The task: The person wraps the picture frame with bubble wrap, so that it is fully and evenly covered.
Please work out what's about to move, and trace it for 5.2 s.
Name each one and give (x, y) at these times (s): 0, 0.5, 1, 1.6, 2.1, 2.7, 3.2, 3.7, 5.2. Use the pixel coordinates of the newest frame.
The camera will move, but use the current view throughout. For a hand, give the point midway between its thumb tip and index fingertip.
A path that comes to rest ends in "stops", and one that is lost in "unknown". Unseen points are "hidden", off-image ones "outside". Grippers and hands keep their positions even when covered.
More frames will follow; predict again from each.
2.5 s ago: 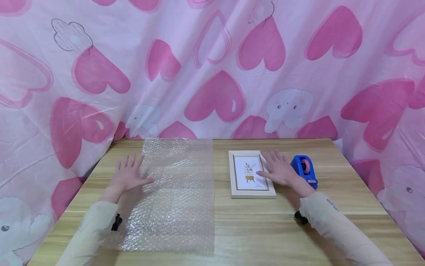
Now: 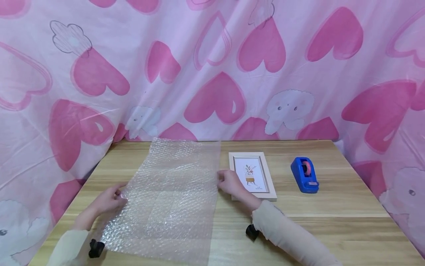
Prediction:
light wooden picture frame: (251, 175) (251, 175) (251, 175) (251, 175) (251, 175) (251, 175) (251, 175) (251, 175) (260, 184)
left hand: (126, 194) (113, 210) (116, 197) (111, 204) (107, 200) (108, 192) (119, 182) (192, 182) (242, 209)
right hand: (219, 179) (218, 167) (221, 175) (222, 174) (226, 177) (227, 179) (233, 171) (258, 157) (269, 163)

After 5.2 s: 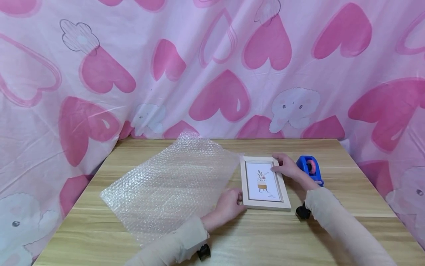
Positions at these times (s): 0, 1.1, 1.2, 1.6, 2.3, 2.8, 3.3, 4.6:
light wooden picture frame: (264, 182) (265, 183) (266, 184) (267, 182) (271, 180) (263, 172) (237, 160) (184, 171)
left hand: (246, 206) (250, 201) (250, 201) (251, 198) (255, 193) (248, 185) (223, 176) (169, 184)
right hand: (274, 162) (277, 164) (278, 163) (285, 160) (292, 159) (282, 154) (259, 157) (202, 170)

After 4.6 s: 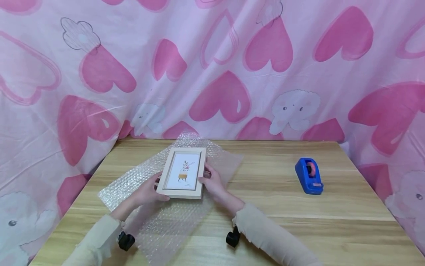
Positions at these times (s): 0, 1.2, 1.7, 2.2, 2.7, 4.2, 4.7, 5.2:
left hand: (168, 185) (157, 193) (156, 192) (159, 190) (160, 189) (157, 195) stops
right hand: (202, 171) (193, 187) (194, 192) (195, 190) (197, 190) (197, 194) (194, 190) (187, 240)

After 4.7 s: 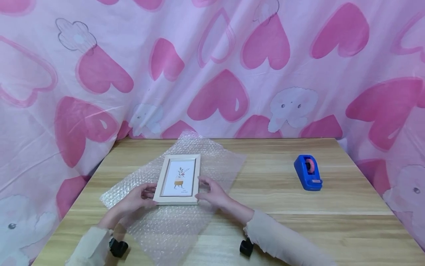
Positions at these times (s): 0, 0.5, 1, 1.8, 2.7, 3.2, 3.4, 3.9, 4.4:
clear bubble wrap sheet: (175, 194) (175, 194) (174, 193) (176, 187) (179, 180) stops
left hand: (156, 195) (157, 196) (157, 196) (157, 192) (156, 177) (159, 180) (160, 182) (161, 185) (162, 185)
right hand: (195, 190) (190, 239) (189, 240) (186, 211) (194, 179) (196, 181) (196, 182) stops

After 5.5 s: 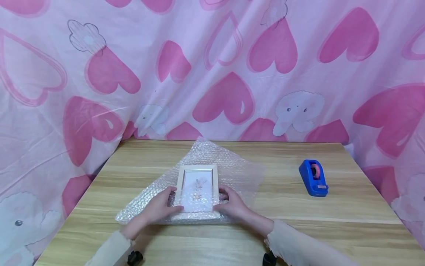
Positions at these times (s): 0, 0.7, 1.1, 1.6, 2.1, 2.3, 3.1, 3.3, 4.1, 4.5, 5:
right hand: (215, 198) (219, 176) (222, 150) (221, 151) (222, 151) (220, 149) (213, 151) (213, 155) (215, 180) (214, 184) (209, 191)

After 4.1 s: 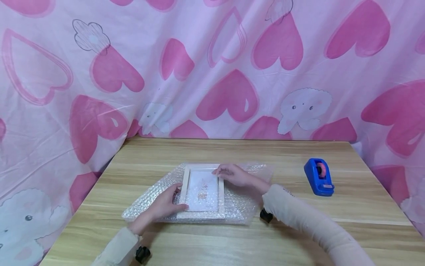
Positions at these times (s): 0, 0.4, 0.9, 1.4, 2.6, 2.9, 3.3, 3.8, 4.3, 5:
left hand: (185, 196) (185, 197) (185, 197) (186, 197) (181, 195) (159, 190) (135, 199) (128, 213) (128, 210) (155, 189)
right hand: (218, 178) (217, 182) (212, 189) (214, 192) (218, 191) stops

